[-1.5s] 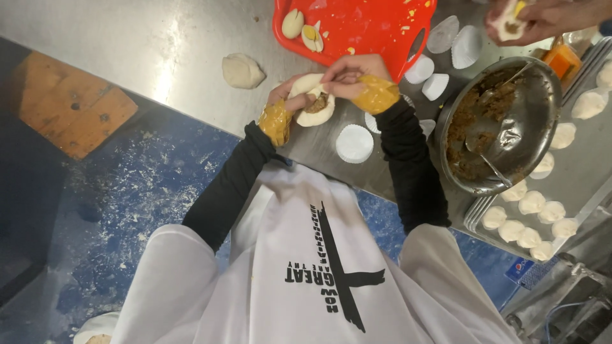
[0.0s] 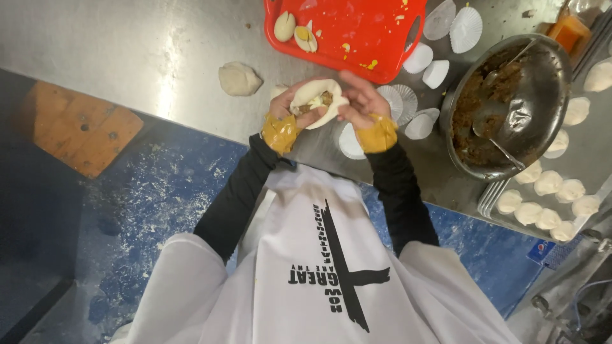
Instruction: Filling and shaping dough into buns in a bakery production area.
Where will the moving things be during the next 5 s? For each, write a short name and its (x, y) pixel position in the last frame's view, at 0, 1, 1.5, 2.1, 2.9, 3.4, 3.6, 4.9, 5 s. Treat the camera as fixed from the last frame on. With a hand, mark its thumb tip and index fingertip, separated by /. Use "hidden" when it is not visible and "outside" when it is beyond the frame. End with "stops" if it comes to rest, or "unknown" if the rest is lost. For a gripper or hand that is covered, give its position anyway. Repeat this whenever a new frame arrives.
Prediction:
filled dough bun: (317, 102) (320, 107) (320, 91) (320, 95) (332, 129) (343, 168) (355, 184) (354, 189) (358, 191)
left hand: (323, 110)/(321, 83) (316, 121)/(318, 104) (320, 95)/(314, 76) (317, 94)/(316, 79) (313, 104)/(334, 114) (310, 132)/(330, 146) (324, 136)/(343, 158) (338, 157)/(347, 170) (329, 154)/(334, 162)
right hand: (344, 109)/(350, 80) (335, 113)/(339, 101) (333, 113)/(343, 105) (332, 109)/(341, 88) (331, 139)/(339, 125) (335, 175)/(342, 170) (350, 183)/(360, 173) (360, 177)/(368, 165) (357, 183)/(367, 166)

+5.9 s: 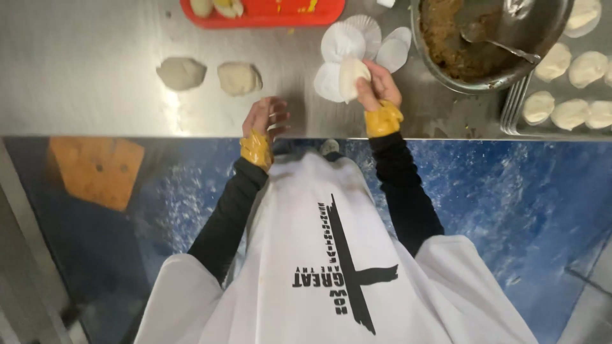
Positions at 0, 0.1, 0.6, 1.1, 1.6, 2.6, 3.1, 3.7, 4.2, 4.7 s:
filled dough bun: (354, 78) (354, 72) (403, 99) (523, 59) (608, 30) stops
piece of bun dough: (239, 78) (239, 78) (239, 78) (239, 78) (239, 78) (295, 70) (294, 62) (284, 70) (295, 74) (304, 75)
white paper liner: (346, 83) (346, 77) (402, 86) hidden hidden hidden hidden hidden hidden hidden
left hand: (266, 101)/(280, 98) (275, 84)/(290, 82) (373, 90)/(384, 77) (421, 83)/(409, 74) (330, 86)/(326, 75) (297, 72)/(287, 46) (287, 58)/(294, 49) (285, 71)/(293, 71) (268, 67)/(297, 59) (261, 61)/(308, 56)
right hand: (356, 82)/(363, 63) (363, 80)/(369, 59) (394, 105)/(401, 89) outside (547, 68)/(573, 60) (294, 73)/(292, 51) (309, 39)/(311, 16) (289, 124)/(286, 52) (289, 141)/(285, 72) (294, 143)/(292, 68)

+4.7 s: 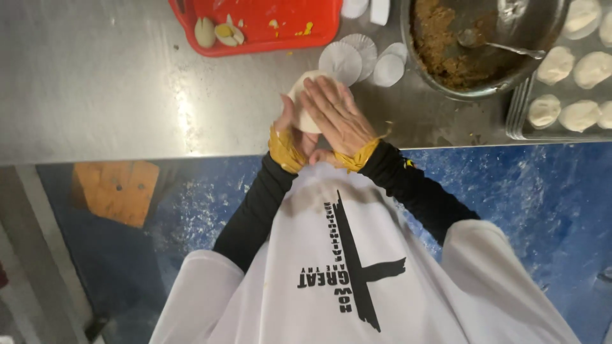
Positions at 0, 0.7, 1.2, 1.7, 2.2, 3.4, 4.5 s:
piece of bun dough: (314, 99) (448, 80) (515, 95) (520, 83) (485, 71) (465, 58) (482, 40)
metal spoon: (499, 46) (499, 46) (499, 46) (499, 46) (498, 15) outside (501, 7)
left hand: (272, 92)/(317, 82) (409, 94)/(408, 62) (430, 97)/(430, 85) (456, 87)/(446, 75) (426, 87)/(413, 69) (423, 73)/(412, 56) (420, 43)/(420, 37)
right hand: (309, 167)/(303, 96) (409, 100)/(432, 77) (451, 84)/(483, 68) (465, 68)/(460, 50) (502, 23)/(502, 16) outside (512, 11)/(510, 7)

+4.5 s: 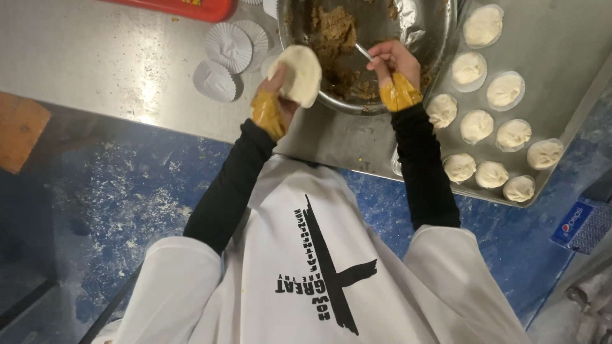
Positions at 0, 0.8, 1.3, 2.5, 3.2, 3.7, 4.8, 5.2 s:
piece of bun dough: (296, 75) (312, 62) (275, 69) (286, 77) (302, 77) (251, 81) (116, 105) (108, 74)
metal spoon: (361, 50) (349, 64) (337, 19) (366, 68) (325, 69) (334, 61) (260, 51) (260, 51)
left hand: (279, 69)/(291, 63) (302, 55)/(313, 53) (281, 74)/(275, 54) (276, 71)/(285, 59) (297, 71)/(305, 56) (249, 79)/(258, 59) (114, 101)/(121, 86) (79, 66)/(102, 57)
right hand: (375, 57)/(373, 52) (376, 87)/(371, 82) (359, 32)/(358, 28) (375, 80)/(371, 73) (355, 116)/(348, 97) (349, 89)/(351, 73) outside outside

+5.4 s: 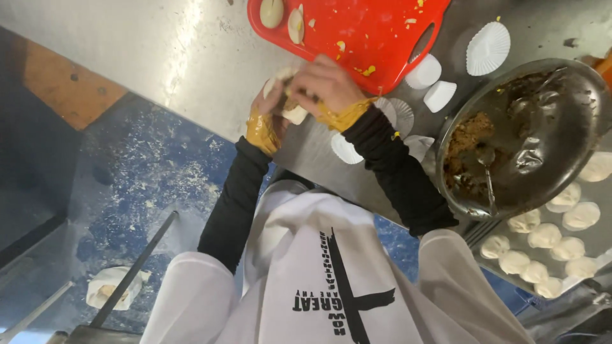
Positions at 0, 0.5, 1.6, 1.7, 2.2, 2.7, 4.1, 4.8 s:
piece of bun dough: (288, 96) (272, 87) (341, 96) (342, 97) (336, 111) (342, 123) (387, 119) (378, 139)
boiled egg piece with yolk: (299, 38) (275, 85) (350, 101) (352, 105) (346, 116) (353, 129) hidden hidden
boiled egg white wedge: (295, 26) (300, 29) (340, 106) (340, 109) (332, 120) (337, 129) hidden hidden
left hand: (274, 80)/(291, 76) (260, 81)/(269, 67) (345, 106)/(349, 78) (348, 109)/(349, 80) (345, 125)/(341, 94) (350, 137)/(355, 105) (388, 126)/(390, 109) (380, 125)/(394, 124)
right hand: (297, 90)/(296, 80) (293, 45)/(296, 26) (341, 131)/(366, 106) (352, 126)/(364, 114) (358, 128)/(362, 118) (360, 131)/(371, 115) (382, 142)/(397, 138) (377, 147)/(395, 138)

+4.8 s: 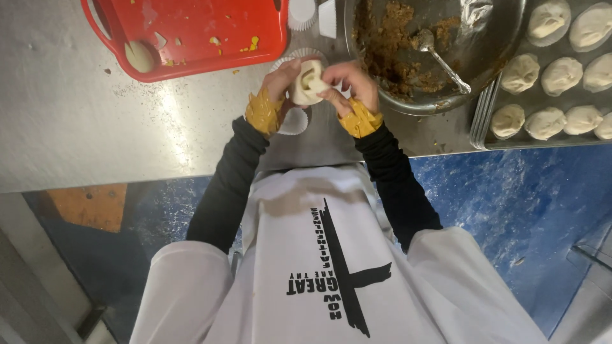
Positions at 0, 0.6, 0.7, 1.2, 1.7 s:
piece of bun dough: (309, 82) (316, 78) (316, 80) (333, 87) (348, 82)
left hand: (293, 67)/(314, 59) (284, 48)/(318, 54) (286, 48)/(322, 60) (315, 42)/(344, 77) (330, 56)/(353, 63)
right hand: (317, 91)/(325, 72) (325, 88)/(333, 77) (326, 92)/(335, 83) (338, 98)/(345, 86) (360, 86)/(369, 78)

